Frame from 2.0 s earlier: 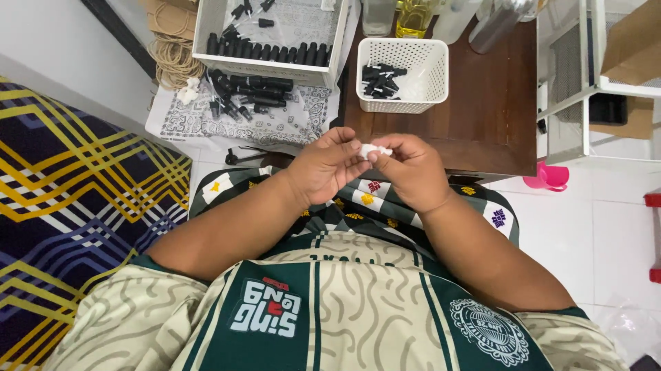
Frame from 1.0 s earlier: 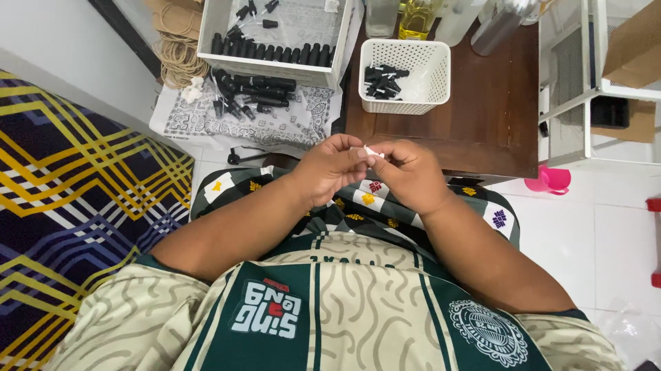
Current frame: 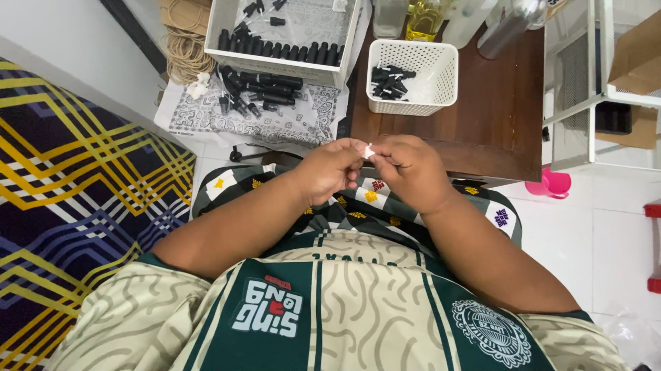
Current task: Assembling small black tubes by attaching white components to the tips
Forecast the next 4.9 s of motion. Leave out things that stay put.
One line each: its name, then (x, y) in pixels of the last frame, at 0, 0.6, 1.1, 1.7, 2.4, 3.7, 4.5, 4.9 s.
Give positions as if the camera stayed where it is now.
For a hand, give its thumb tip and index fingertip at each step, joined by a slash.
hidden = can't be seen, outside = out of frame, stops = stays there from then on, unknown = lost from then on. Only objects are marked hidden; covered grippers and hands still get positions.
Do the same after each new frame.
small white tissue wad: (369, 151) (362, 148) (351, 148) (348, 151) (344, 149) (356, 162) (367, 111) (375, 108)
left hand: (362, 146)/(367, 150) (365, 148)/(369, 145) (340, 132)/(350, 161) (351, 159)/(348, 150) (348, 151)/(347, 152) (359, 165)/(357, 156) (365, 108)/(369, 114) (377, 109)/(378, 104)
right hand: (372, 157)/(370, 149) (368, 152)/(368, 154) (355, 147)/(355, 148) (356, 153)/(360, 153) (351, 152)/(353, 152) (363, 159)/(365, 166) (368, 119)/(367, 104) (383, 114)/(381, 103)

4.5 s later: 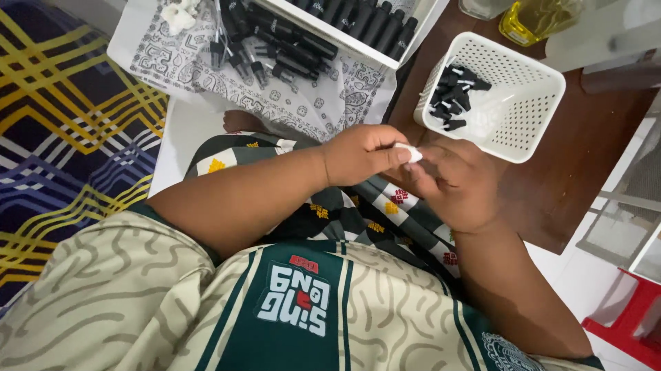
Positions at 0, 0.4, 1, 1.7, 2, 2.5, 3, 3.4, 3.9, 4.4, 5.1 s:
small white tissue wad: (409, 153) (421, 152) (473, 166) (464, 170) (464, 166) (465, 164) (462, 167) (461, 160) (393, 234) (372, 262) (392, 258)
small black tube bottle: hidden hidden hidden hidden hidden hidden hidden (285, 61) (359, 164) (385, 210) (383, 227)
left hand: (409, 151)/(410, 154) (425, 160)/(427, 147) (452, 158)/(444, 157) (431, 109)/(425, 100) (320, 81)/(317, 69) (306, 90)/(300, 50) (317, 71)/(310, 54) (260, 45)/(270, 38) (362, 139)/(383, 148) (387, 197)/(393, 193) (388, 204)/(387, 218)
right hand: (407, 162)/(414, 143) (429, 162)/(432, 149) (485, 169)/(485, 168) (470, 167)/(466, 162) (474, 158)/(469, 159) (479, 157)/(470, 158) (476, 159)/(475, 159) (473, 156)/(480, 157) (389, 240)/(408, 227) (398, 266)/(402, 248) (392, 265)/(399, 257)

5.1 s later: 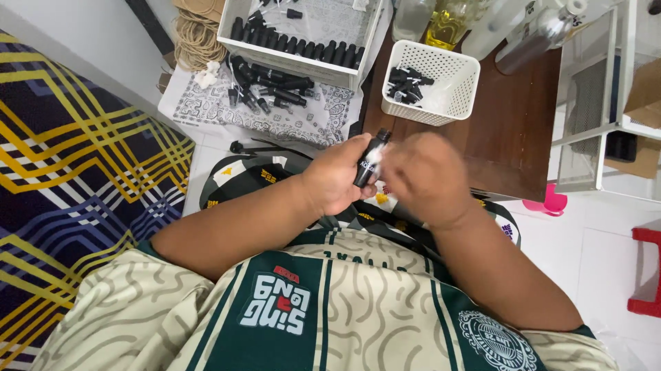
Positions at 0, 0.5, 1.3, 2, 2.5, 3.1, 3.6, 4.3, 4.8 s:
small white tissue wad: (376, 157) (358, 169) (325, 171) (324, 173) (340, 148) (343, 145) (345, 147) (364, 142) (387, 145)
small black tube bottle: (371, 158) (364, 156) (339, 148) (337, 150) (340, 151) (338, 152) (341, 150) (359, 148) (374, 153)
left hand: (369, 138)/(372, 150) (352, 126)/(362, 140) (331, 127)/(342, 142) (326, 126)/(338, 140) (330, 131)/(342, 139) (331, 130)/(343, 142) (339, 124)/(342, 141) (353, 132)/(359, 132) (370, 136)/(374, 142)
right hand: (377, 163)/(381, 155) (367, 171)/(366, 164) (332, 172)/(331, 171) (330, 181)/(333, 174) (345, 155)/(350, 150) (345, 154)/(349, 149) (347, 154)/(355, 152) (368, 148)/(369, 147) (391, 150)/(395, 151)

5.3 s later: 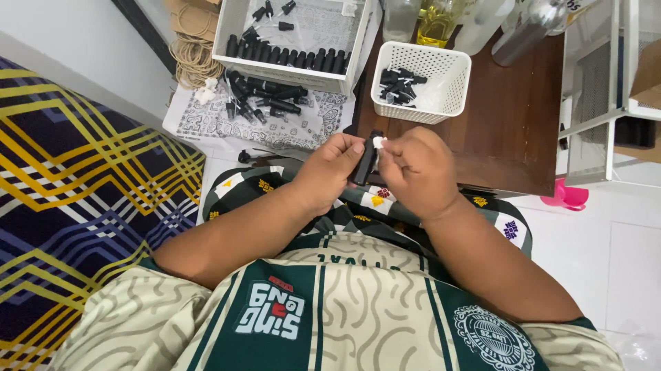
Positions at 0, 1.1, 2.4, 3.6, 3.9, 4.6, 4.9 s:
small white tissue wad: (379, 142) (369, 152) (349, 173) (353, 172) (374, 148) (369, 150) (365, 153)
small black tube bottle: (368, 159) (363, 163) (353, 155) (363, 153) (364, 163) (363, 155) (362, 154)
left hand: (358, 144)/(364, 148) (360, 143)/(367, 155) (343, 133)/(353, 136) (352, 141)/(365, 142) (357, 149)/(361, 148) (358, 146)/(365, 140) (357, 146)/(363, 135)
right hand: (382, 150)/(384, 147) (375, 158)/(377, 156) (349, 179)/(357, 179) (355, 179)/(365, 180) (379, 155)/(380, 152) (374, 157)/(374, 152) (370, 161)/(371, 159)

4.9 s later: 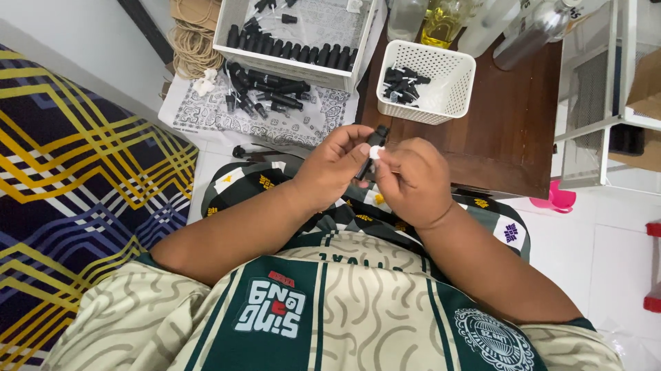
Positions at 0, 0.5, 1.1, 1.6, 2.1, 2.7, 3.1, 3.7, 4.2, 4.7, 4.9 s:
small white tissue wad: (376, 151) (383, 145) (373, 154) (359, 163) (365, 156) (385, 147) (359, 163) (371, 155) (380, 148) (362, 167) (367, 164)
left hand: (366, 144)/(372, 133) (365, 142)/(372, 137) (361, 143)/(372, 134) (357, 144)/(367, 137) (353, 144)/(370, 135) (362, 151)/(375, 144) (357, 141)/(372, 136) (361, 145)/(372, 137) (362, 146)/(367, 134) (354, 137)/(362, 130) (359, 142)/(368, 138)
right hand: (380, 160)/(382, 158) (389, 152)/(389, 151) (379, 161)/(379, 155) (361, 167)/(366, 166) (369, 163)/(372, 158) (390, 149)/(393, 142) (363, 170)/(366, 164) (379, 156)/(375, 152) (387, 151)/(389, 149) (368, 167)/(367, 164) (374, 160)/(373, 157)

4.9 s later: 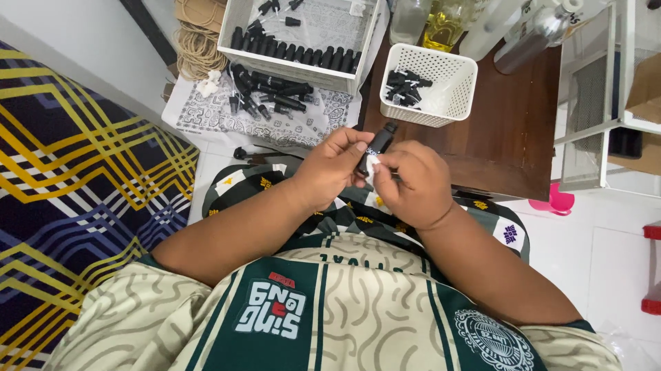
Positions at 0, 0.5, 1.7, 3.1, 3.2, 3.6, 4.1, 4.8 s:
small white tissue wad: (372, 165) (389, 157) (390, 156) (376, 163) (385, 154) (425, 149) (441, 146) (438, 146)
small black tube bottle: (376, 148) (378, 163) (380, 161) (360, 137) (354, 133) (302, 80) (291, 42) hidden
left hand: (363, 144)/(372, 140) (375, 164)/(373, 154) (376, 166)/(374, 152) (359, 146)/(351, 125) (359, 143)/(347, 116) (310, 92)/(306, 79) (296, 59)/(285, 38) (318, 60)/(301, 42)
right hand: (380, 161)/(378, 158) (398, 149)/(397, 148) (398, 151)/(397, 149) (382, 159)/(383, 155) (391, 149)/(393, 145) (434, 146)/(432, 147) (451, 145)/(450, 149) (450, 145)/(447, 147)

